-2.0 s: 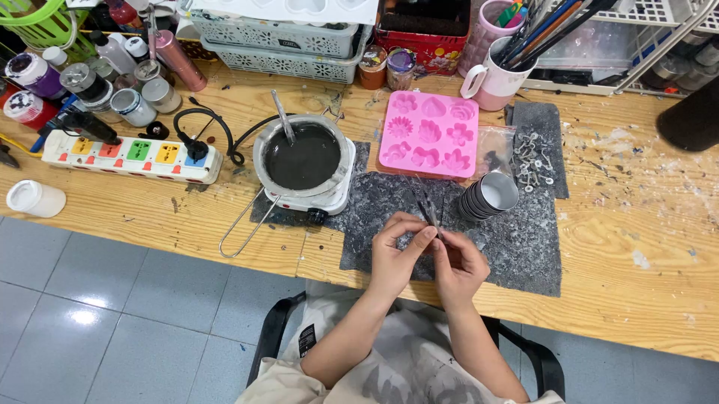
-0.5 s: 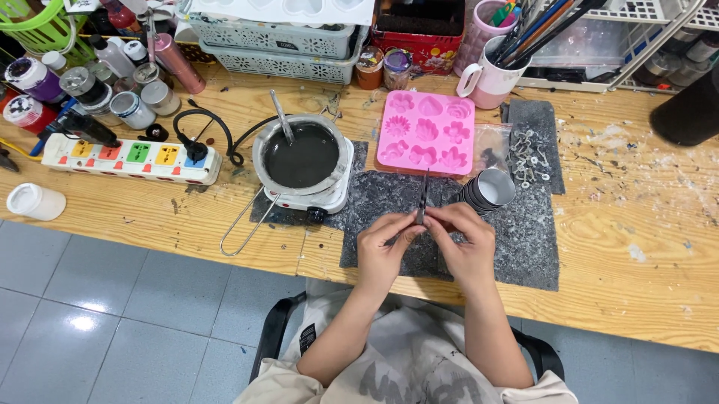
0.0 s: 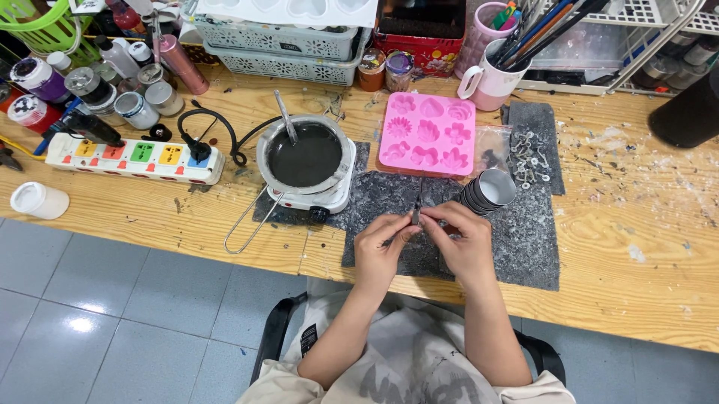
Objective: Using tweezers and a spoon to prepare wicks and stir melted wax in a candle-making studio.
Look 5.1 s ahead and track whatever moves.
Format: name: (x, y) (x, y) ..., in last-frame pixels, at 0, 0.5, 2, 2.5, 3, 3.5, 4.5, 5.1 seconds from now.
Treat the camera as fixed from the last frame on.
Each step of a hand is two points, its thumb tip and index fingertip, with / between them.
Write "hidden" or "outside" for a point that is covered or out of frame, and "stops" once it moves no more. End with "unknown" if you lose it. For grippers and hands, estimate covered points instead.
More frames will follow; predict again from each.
dark metal tweezers: (418, 204) (415, 208) (403, 214) (399, 210) (390, 205) (398, 189) (410, 185) (418, 187)
left hand: (415, 228)/(413, 212) (411, 230)/(410, 215) (401, 217)/(402, 210) (396, 214)/(401, 205) (389, 215)/(398, 204) (399, 207)/(404, 197) (411, 208)/(409, 199) (395, 201)/(391, 195)
right hand: (424, 218)/(423, 208) (420, 216)/(420, 210) (331, 153)/(309, 138) (328, 150)/(308, 142) (351, 144)/(327, 123) (421, 209)/(422, 203) (418, 219)/(420, 216) (422, 218)/(426, 215)

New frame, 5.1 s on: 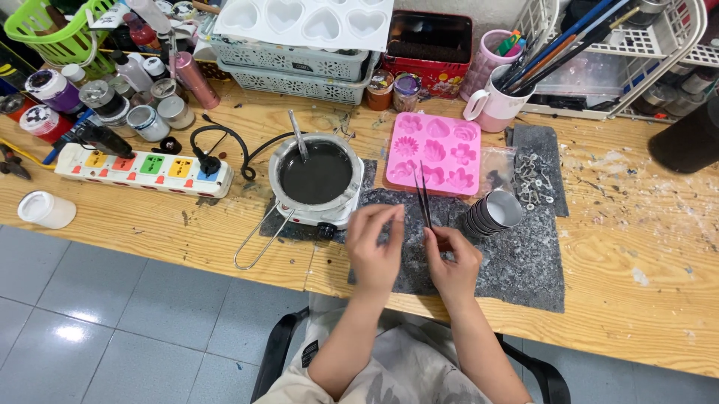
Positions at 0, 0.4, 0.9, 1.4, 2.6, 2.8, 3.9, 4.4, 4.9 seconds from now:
dark metal tweezers: (425, 201) (428, 202) (423, 199) (424, 203) (337, 177) (328, 173) (324, 162) (386, 158) (375, 188)
left hand: (403, 213)/(399, 208) (329, 186)/(326, 175) (423, 220)/(419, 208) (421, 217)/(423, 211) (257, 251)/(284, 234) (208, 243)/(263, 222) (271, 247)/(312, 239) (281, 250)/(318, 239) (288, 252)/(321, 239)
right hand: (428, 231)/(432, 228) (430, 230)/(435, 227) (433, 230)/(441, 226) (430, 233)/(435, 230) (369, 180)/(367, 170) (343, 169)/(348, 162) (345, 156)/(349, 149) (426, 154)/(425, 144) (409, 205)/(401, 184)

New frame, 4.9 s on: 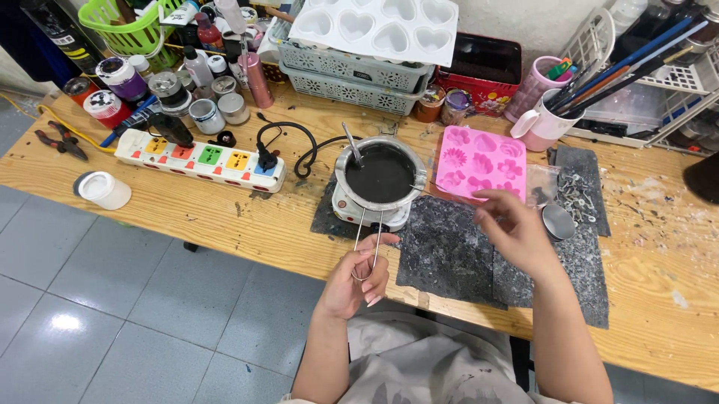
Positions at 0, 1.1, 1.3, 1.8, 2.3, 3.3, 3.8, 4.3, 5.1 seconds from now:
dark metal tweezers: (453, 196) (447, 245) (440, 248) stops
metal spoon: (352, 145) (352, 145) (352, 145) (352, 145) (384, 156) (431, 138) (435, 158) (454, 158) (431, 151)
left hand: (368, 250)/(397, 241) (385, 241)/(411, 252) (385, 240)/(410, 250) (380, 233)/(401, 249) (369, 229)/(387, 251) (374, 230)/(391, 251) (372, 229)/(390, 252) (382, 231)/(402, 253) (409, 227)/(440, 238)
right hand: (481, 216)/(475, 194) (444, 259)/(455, 245) (432, 257)/(442, 240) (372, 145)/(385, 107) (371, 138)/(384, 144) (457, 149)/(455, 141) (478, 153)/(468, 154) (497, 161)/(487, 163) (458, 173)/(434, 158)

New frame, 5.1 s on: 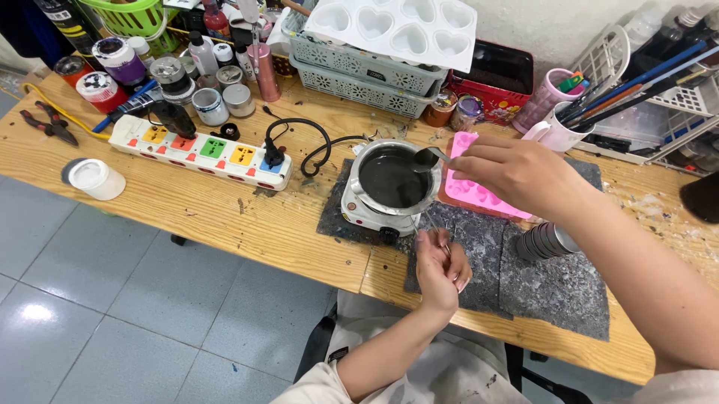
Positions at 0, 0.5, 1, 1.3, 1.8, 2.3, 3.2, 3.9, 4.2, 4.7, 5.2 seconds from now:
metal spoon: (442, 156) (426, 156) (425, 163) (425, 179) (424, 165) (414, 186) (430, 156) (404, 152) (393, 170) (399, 154) (406, 178)
left hand: (416, 232)/(447, 245) (425, 228)/(456, 238) (440, 223)/(468, 232) (442, 221)/(471, 229) (444, 220)/(472, 229) (449, 219)/(481, 226) (415, 234)/(438, 251) (328, 210)/(343, 197) (314, 191)/(339, 178) (305, 184)/(333, 177) (308, 181)/(332, 177)
right hand: (474, 181)/(452, 164) (460, 182)/(440, 167) (458, 175)/(437, 159) (447, 195)/(442, 177) (450, 189)/(436, 170) (421, 197)/(433, 187) (454, 160)/(457, 152) (407, 137)/(421, 142) (399, 151)/(404, 144) (406, 154)/(413, 148) (414, 180)/(414, 173)

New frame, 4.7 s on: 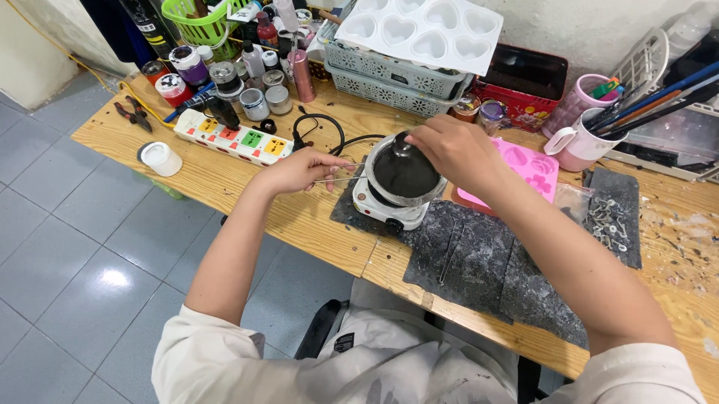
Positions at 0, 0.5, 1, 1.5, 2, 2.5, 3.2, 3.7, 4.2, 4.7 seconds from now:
metal spoon: (403, 143) (407, 164) (403, 160) (401, 142) (410, 156) (410, 161) (422, 145) (412, 145) (418, 172) (439, 164)
left hand: (327, 172)/(353, 168) (329, 169)/(352, 168) (330, 170)/(353, 167) (332, 170)/(354, 169) (334, 169)/(355, 168) (334, 170)/(357, 167) (340, 170)/(358, 169) (338, 173)/(357, 174) (350, 206)/(361, 203) (384, 230)/(398, 227)
right hand: (411, 143)/(418, 139) (414, 167)/(416, 161) (402, 152)/(406, 145) (410, 137)/(417, 132) (411, 158)/(413, 149) (416, 164)/(417, 156) (423, 141)/(432, 142) (414, 148)/(422, 145) (423, 168)/(427, 163) (447, 150)/(441, 161)

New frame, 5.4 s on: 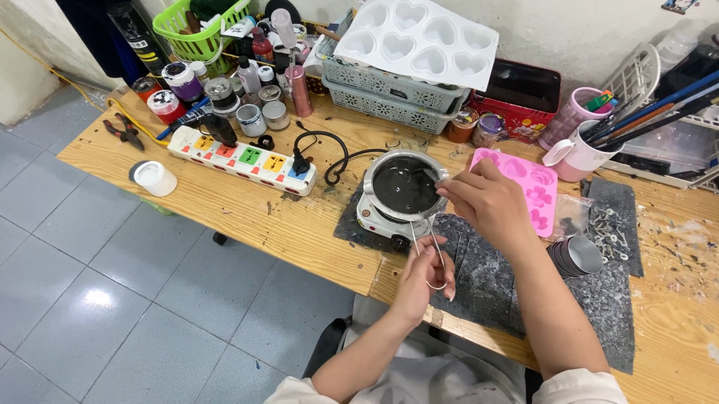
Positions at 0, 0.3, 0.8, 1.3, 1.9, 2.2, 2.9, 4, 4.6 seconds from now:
metal spoon: (434, 181) (442, 194) (438, 184) (424, 187) (425, 183) (439, 175) (453, 164) (448, 166) (443, 168)
left hand: (428, 248)/(443, 243) (435, 248)/(449, 243) (440, 257)/(448, 248) (438, 261)/(448, 250) (437, 261)/(447, 252) (430, 256)/(443, 247) (414, 241)/(432, 232) (398, 231)/(417, 221) (386, 228)/(404, 222)
right hand: (442, 197)/(442, 185) (451, 182)/(447, 186) (473, 168)/(460, 172) (441, 194)/(434, 186) (439, 196)/(439, 185) (462, 191)/(459, 182) (478, 184)/(476, 174) (468, 188)/(469, 177) (464, 188)/(464, 178)

